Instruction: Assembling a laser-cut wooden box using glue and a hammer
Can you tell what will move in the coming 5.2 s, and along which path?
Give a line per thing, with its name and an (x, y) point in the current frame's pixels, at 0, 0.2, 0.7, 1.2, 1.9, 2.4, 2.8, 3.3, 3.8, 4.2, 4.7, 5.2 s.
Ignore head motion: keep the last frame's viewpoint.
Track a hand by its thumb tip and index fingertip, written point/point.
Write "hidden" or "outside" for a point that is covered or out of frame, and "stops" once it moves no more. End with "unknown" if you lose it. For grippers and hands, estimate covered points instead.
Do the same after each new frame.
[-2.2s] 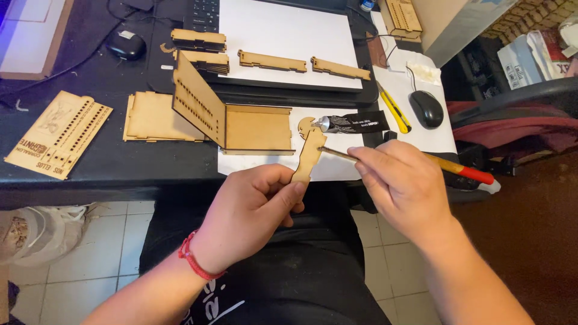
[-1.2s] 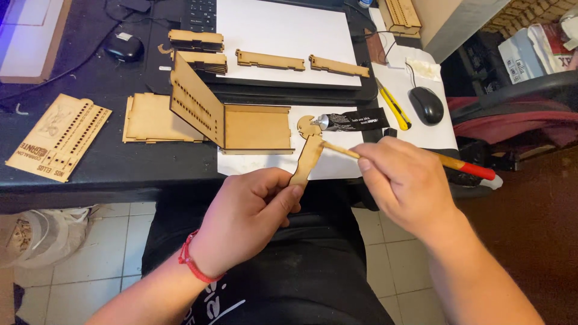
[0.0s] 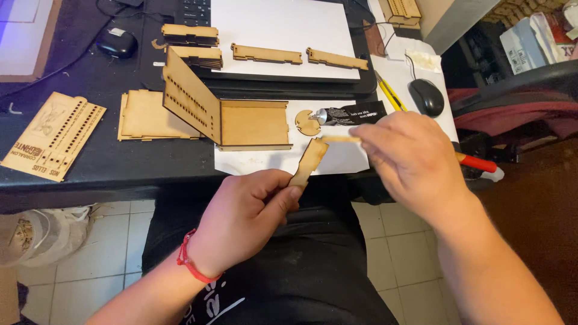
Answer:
notched wooden side strip: (308, 165) (296, 165) (291, 156) (293, 157) (296, 159) (290, 152) (284, 115) (299, 96) (292, 99) (283, 106) (279, 118) (277, 127)
thin wooden glue stick: (350, 139) (365, 154) (360, 174) (360, 166) (371, 156) (361, 143) (343, 135) (328, 146) (319, 136) (318, 135) (319, 135) (324, 131)
left hand: (293, 191)/(290, 211) (277, 175)/(281, 167) (251, 151)/(272, 142) (251, 152)/(272, 144) (257, 151)/(272, 147) (284, 173)/(292, 169) (276, 132)/(276, 142) (291, 109)/(285, 119) (284, 115)/(277, 127) (277, 122)/(270, 133) (270, 135)/(270, 137) (270, 141)/(273, 142)
right hand: (366, 140)/(357, 132) (380, 161)/(363, 150) (381, 179)/(365, 166) (385, 170)/(371, 158) (391, 161)/(378, 151) (377, 151)/(365, 138) (353, 147)/(345, 139) (331, 154)/(339, 165) (323, 141)/(319, 150) (322, 141)/(320, 149) (322, 144)/(322, 143) (326, 142)/(327, 139)

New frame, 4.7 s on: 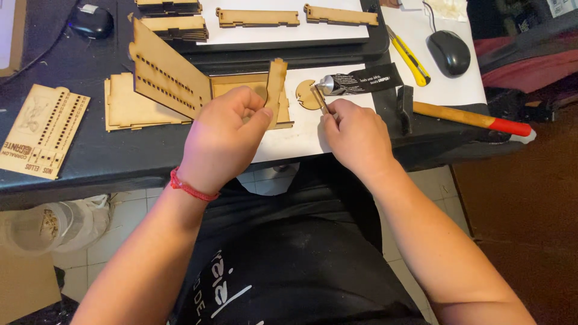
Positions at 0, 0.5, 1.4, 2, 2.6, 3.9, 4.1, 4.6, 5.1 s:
notched wooden side strip: (274, 92) (273, 103) (256, 101) (255, 104) (256, 106) (268, 117) (276, 122) (284, 127) (288, 128)
thin wooden glue stick: (323, 107) (328, 102) (340, 140) (317, 151) (318, 152) (321, 148) (327, 142) (332, 141) (338, 146)
left hand: (265, 112)/(266, 115) (266, 119)/(269, 120) (260, 119)/(265, 125) (264, 120)/(269, 129) (264, 122)/(269, 132) (268, 132)/(254, 153) (274, 135)/(269, 156) (282, 140)/(277, 162) (282, 144)/(276, 164)
right hand: (327, 117)/(328, 115) (331, 114)/(332, 111) (342, 146)/(334, 138) (319, 154)/(314, 152) (323, 156)/(317, 152) (334, 150)/(326, 142) (340, 139)/(331, 133) (347, 136)/(336, 133) (350, 144)/(338, 135)

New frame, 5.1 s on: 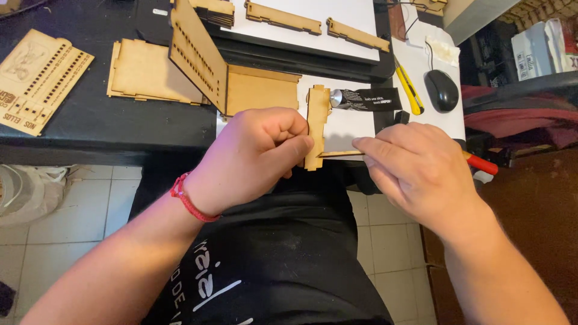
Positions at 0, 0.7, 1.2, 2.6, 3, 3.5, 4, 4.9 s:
notched wooden side strip: (316, 127) (319, 133) (322, 135) (331, 150) (334, 152) (337, 159) (344, 168) (343, 172)
thin wooden glue stick: (355, 153) (355, 158) (357, 155) (359, 162) (365, 164) (370, 174) (361, 179) (373, 173)
left hand: (307, 141)/(298, 160) (311, 146)/(301, 161) (314, 144)/(304, 164) (322, 156)/(307, 175) (325, 158)/(313, 177) (327, 165)/(314, 182) (334, 174)/(327, 192) (334, 179)/(328, 197)
right hand: (367, 153)/(357, 142) (373, 156)/(357, 147) (375, 153)/(362, 145) (375, 159)/(361, 150) (382, 166)/(372, 152) (380, 178)/(366, 168) (373, 181)/(356, 175) (394, 176)/(375, 164)

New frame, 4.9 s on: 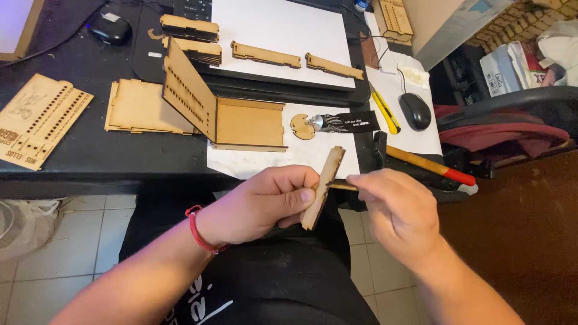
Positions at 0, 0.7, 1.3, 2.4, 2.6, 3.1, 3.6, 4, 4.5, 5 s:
notched wooden side strip: (322, 188) (326, 178) (330, 190) (330, 194) (329, 192) (308, 176) (253, 120) (302, 120) (303, 136) (309, 144)
thin wooden glue stick: (351, 188) (350, 190) (361, 182) (358, 192) (357, 191) (368, 166) (326, 138) (321, 134) (331, 137) (331, 137)
left hand: (314, 195)/(310, 211) (316, 186)/(308, 199) (321, 197)/(306, 209) (319, 204)/(308, 212) (319, 203)/(309, 212) (298, 190)/(291, 197) (248, 141)/(244, 136) (268, 120)/(275, 128) (283, 117)/(284, 128) (298, 121)/(297, 132)
right hand: (370, 190)/(352, 180) (361, 195)/(356, 184) (371, 178)/(370, 176) (362, 191)/(367, 188) (362, 192)/(367, 188) (371, 167)/(375, 165) (337, 148)/(328, 138) (335, 148)/(324, 134) (341, 124)/(335, 124) (315, 135)/(328, 143)

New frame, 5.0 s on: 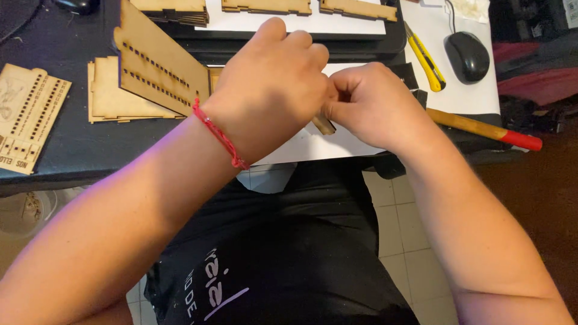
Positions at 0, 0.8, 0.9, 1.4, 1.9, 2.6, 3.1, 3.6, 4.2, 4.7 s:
notched wooden side strip: (321, 119) (294, 94) (292, 94) (292, 94) (293, 93) (296, 95) (294, 95) (291, 94) (294, 96) (287, 90)
left hand: (306, 90)/(305, 104) (263, 133)/(270, 119) (256, 128)/(267, 118) (254, 125)/(262, 118) (251, 112)/(258, 120) (264, 124)/(270, 116) (260, 123)/(272, 116) (266, 129)/(276, 111) (230, 130)/(221, 100) (258, 139)/(256, 95)
right hand: (328, 107)/(345, 118) (303, 96)/(303, 107) (301, 95)/(303, 108) (303, 94)/(310, 105) (300, 92)/(313, 102) (292, 97)/(310, 119) (286, 95)/(307, 119) (294, 109)/(295, 105) (311, 124)/(296, 110) (313, 131)/(297, 109)

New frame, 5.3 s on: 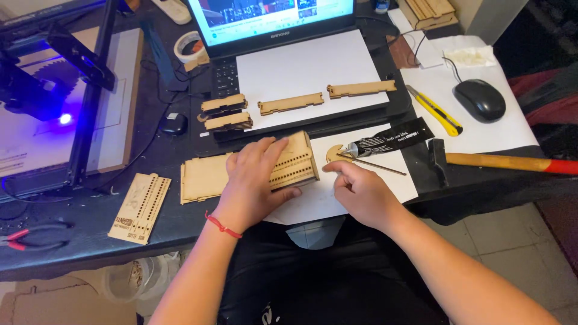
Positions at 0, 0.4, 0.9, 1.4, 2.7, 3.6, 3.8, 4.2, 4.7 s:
notched wooden side strip: (300, 159) (290, 156) (299, 165) (290, 146) (314, 204) (333, 194) (359, 170) (355, 167) (302, 185)
wooden box with perforated hinged lid: (282, 162) (298, 170) (303, 174) (291, 165) (320, 245) (337, 241) (360, 226) (352, 218) (315, 232)
left hand: (300, 195)/(286, 140) (314, 206)/(272, 128) (319, 202)/(310, 164) (281, 175)/(287, 156) (304, 225)/(300, 206) (312, 281)/(284, 218) outside/(317, 257) (319, 281)/(316, 243) (325, 294)/(279, 232)
right hand: (342, 190)/(327, 170) (335, 176)/(327, 159) (311, 199)/(314, 170) (282, 175)/(296, 128) (341, 221)/(337, 201) (363, 211)/(363, 194) (390, 183)/(387, 165) (381, 181)/(383, 168) (339, 287)/(352, 196)

